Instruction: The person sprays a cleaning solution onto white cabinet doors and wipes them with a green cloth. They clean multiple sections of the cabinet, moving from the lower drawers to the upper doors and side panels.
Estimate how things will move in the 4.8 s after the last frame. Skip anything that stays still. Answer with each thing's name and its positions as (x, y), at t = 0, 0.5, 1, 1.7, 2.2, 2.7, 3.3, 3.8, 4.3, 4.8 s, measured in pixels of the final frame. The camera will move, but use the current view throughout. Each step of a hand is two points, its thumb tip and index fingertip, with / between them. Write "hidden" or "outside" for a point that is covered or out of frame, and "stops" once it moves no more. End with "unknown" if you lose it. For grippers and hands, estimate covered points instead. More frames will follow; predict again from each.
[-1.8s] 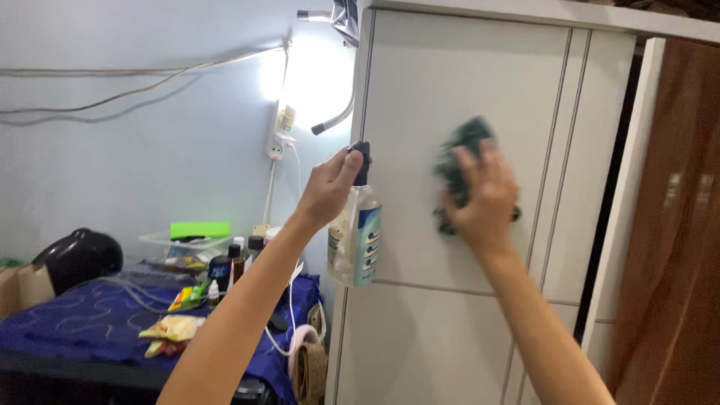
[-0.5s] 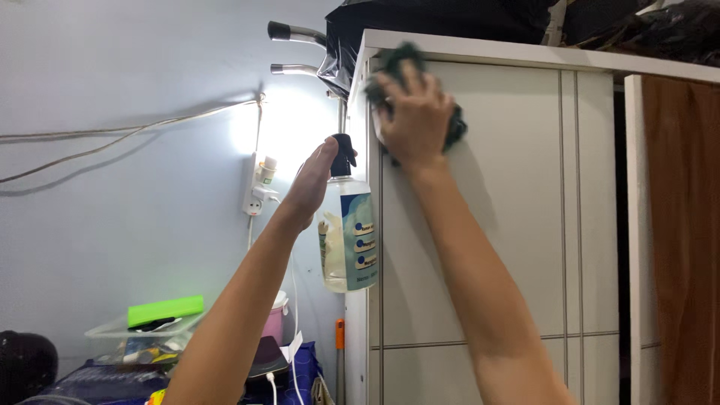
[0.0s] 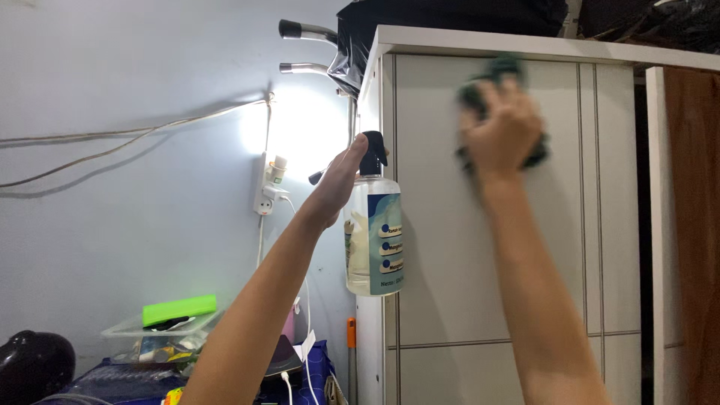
clear spray bottle with blue label: (374, 225) (361, 236) (381, 263) (459, 251) (451, 242) (443, 244) (438, 248) (438, 251) (428, 257) (436, 246)
green cloth: (498, 113) (426, 137) (484, 114) (574, 118) (576, 179) (516, 235) (500, 223) (520, 149) (568, 133) (553, 223)
left hand: (362, 137)/(389, 154) (351, 149)/(373, 151) (366, 177)/(390, 188) (445, 165)/(463, 181) (440, 164)/(444, 152) (430, 165)/(435, 152) (426, 166)/(426, 154) (421, 172)/(426, 164) (407, 177)/(411, 161) (424, 168)/(417, 155)
right hand: (474, 114)/(485, 88) (403, 155)/(395, 130) (451, 113)/(452, 95) (542, 111)/(559, 87) (547, 186)/(551, 163) (494, 251)/(491, 227) (478, 239)/(475, 213) (495, 147)/(506, 118) (549, 127)/(554, 107) (530, 231)/(534, 198)

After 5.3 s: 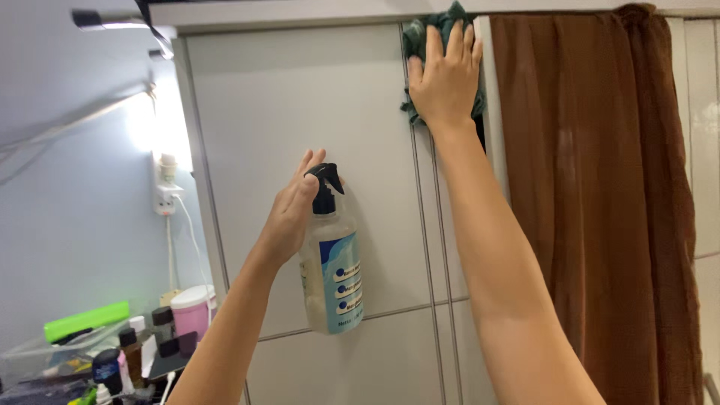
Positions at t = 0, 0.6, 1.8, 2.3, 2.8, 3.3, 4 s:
clear spray bottle with blue label: (331, 261) (352, 314) outside outside outside outside outside
green cloth: (442, 65) (447, 278) (444, 259) (428, 350) (452, 220) (418, 310) (360, 252)
left hand: (310, 177)/(338, 176) (325, 237)/(350, 227) (333, 344)/(347, 316) (340, 341)/(352, 315) (345, 343)/(358, 317) (334, 341)/(348, 316) (274, 366)/(300, 350)
right hand: (414, 61)/(434, 27) (421, 285)/(431, 247) (428, 270)/(434, 237) (412, 373)/(398, 345) (432, 216)/(435, 189) (415, 326)/(396, 310) (350, 268)/(332, 246)

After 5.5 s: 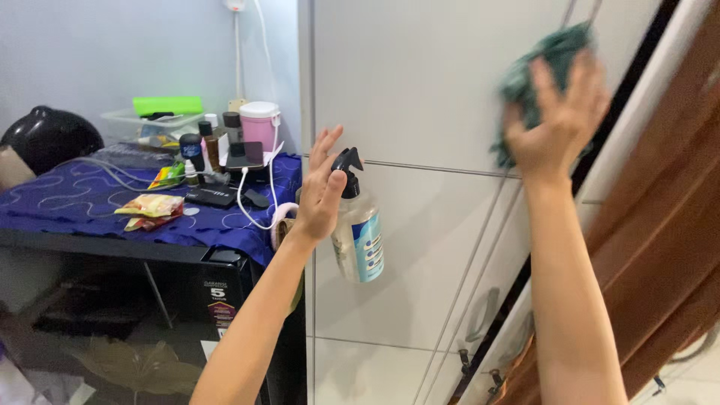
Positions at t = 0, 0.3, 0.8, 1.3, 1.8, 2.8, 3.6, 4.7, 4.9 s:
clear spray bottle with blue label: (358, 225) (322, 220) (291, 215) (285, 205) (265, 211) (192, 234) (206, 272) (237, 276) (240, 274)
green cloth: (547, 94) (447, 90) (497, 41) (353, 158) (378, 18) (285, 31) (285, 184) (322, 116) (291, 196)
left hand: (341, 172)/(360, 162) (303, 163)/(323, 153) (269, 158)/(295, 148) (258, 146)/(292, 144) (240, 149)/(277, 149) (172, 179)/(213, 175) (189, 223)/(228, 213) (217, 224)/(253, 217) (219, 225)/(252, 209)
right hand: (516, 102)/(537, 65) (406, 99)/(427, 60) (467, 58)/(472, 12) (337, 177)/(320, 157) (349, 23)/outside (256, 26)/(252, 2) (273, 202)/(254, 184) (302, 138)/(291, 103) (269, 213)/(260, 192)

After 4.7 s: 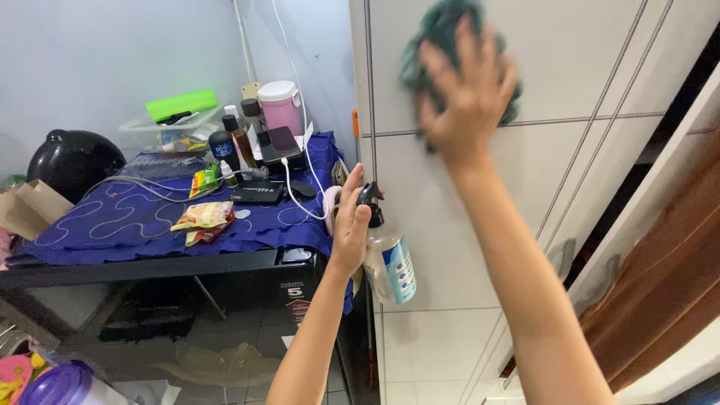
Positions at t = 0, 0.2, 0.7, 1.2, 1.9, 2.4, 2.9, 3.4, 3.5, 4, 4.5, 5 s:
clear spray bottle with blue label: (388, 253) (388, 251) (407, 244) (426, 241) (444, 243) (449, 250) (457, 258) (456, 257) (458, 261) (462, 283) (453, 295) (453, 306)
green cloth: (456, 70) (411, 163) (517, 47) (446, 171) (464, 182) (543, 96) (500, 150) (498, 202) (497, 201) (554, 104) (523, 201) (525, 164)
left hand: (362, 205)/(381, 192) (364, 206)/(376, 183) (387, 203)/(394, 189) (410, 201)/(415, 185) (435, 203)/(434, 186) (436, 209)/(438, 197) (444, 218)/(446, 207) (440, 217)/(443, 209) (445, 220)/(447, 212) (441, 248)/(442, 233) (435, 260)/(434, 249) (438, 270)/(434, 255)
right hand: (426, 98)/(421, 59) (387, 184)/(380, 164) (484, 65)/(486, 30) (429, 191)/(421, 184) (442, 198)/(435, 187) (511, 115)/(514, 90) (477, 171)/(474, 151) (475, 217)/(473, 200) (475, 219)/(473, 197) (519, 104)/(553, 70) (497, 206)/(530, 184) (498, 172)/(517, 146)

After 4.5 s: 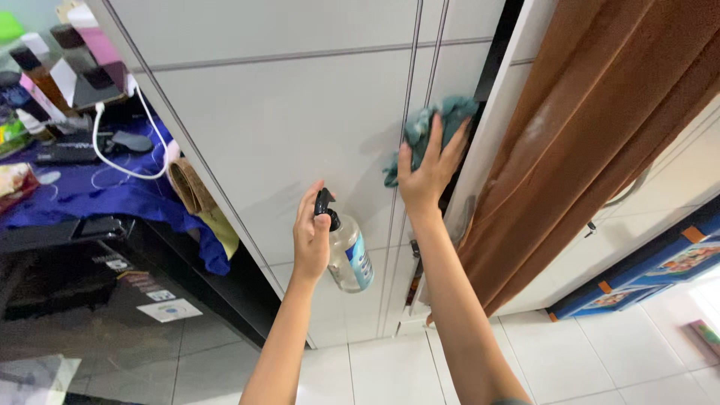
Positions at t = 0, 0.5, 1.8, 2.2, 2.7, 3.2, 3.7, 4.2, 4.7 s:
clear spray bottle with blue label: (348, 249) (351, 258) (321, 265) (316, 267) (298, 268) (281, 270) (254, 276) (239, 287) (226, 290)
green cloth: (430, 137) (433, 92) (380, 165) (396, 128) (360, 172) (371, 111) (317, 216) (301, 109) (301, 222)
left hand: (322, 213)/(333, 197) (331, 222)/(336, 203) (295, 236)/(299, 216) (290, 234)/(295, 214) (272, 238)/(275, 217) (256, 242)/(263, 221) (229, 246)/(237, 228) (220, 253)/(230, 235) (201, 259)/(221, 236)
right hand: (403, 144)/(436, 116) (405, 102)/(424, 68) (364, 183)/(357, 169) (380, 153)/(369, 135) (345, 191)/(335, 176) (359, 131)/(349, 106) (308, 231)/(291, 223) (288, 127)/(274, 98) (298, 244)/(276, 232)

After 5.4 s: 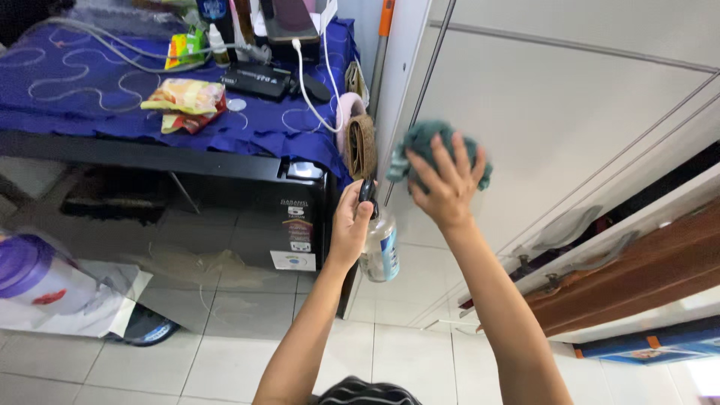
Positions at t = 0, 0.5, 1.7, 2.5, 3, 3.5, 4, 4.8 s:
clear spray bottle with blue label: (380, 241) (359, 253) (350, 266) (359, 269) (399, 264) (444, 266) (476, 271) (518, 283)
green cloth: (436, 158) (469, 67) (435, 121) (479, 147) (434, 219) (551, 159) (496, 220) (521, 231)
left hand: (370, 203)/(373, 184) (352, 214)/(362, 197) (340, 234)/(352, 220) (346, 232)/(356, 218) (390, 231)/(397, 214) (434, 233)/(428, 204) (467, 238)/(455, 212) (512, 253)/(497, 230)
right hand: (414, 179)/(410, 155) (437, 92)/(442, 48) (416, 139)/(411, 103) (462, 163)/(464, 133) (414, 224)/(408, 215) (520, 166)/(530, 148) (482, 228)/(474, 220) (502, 237)/(499, 230)

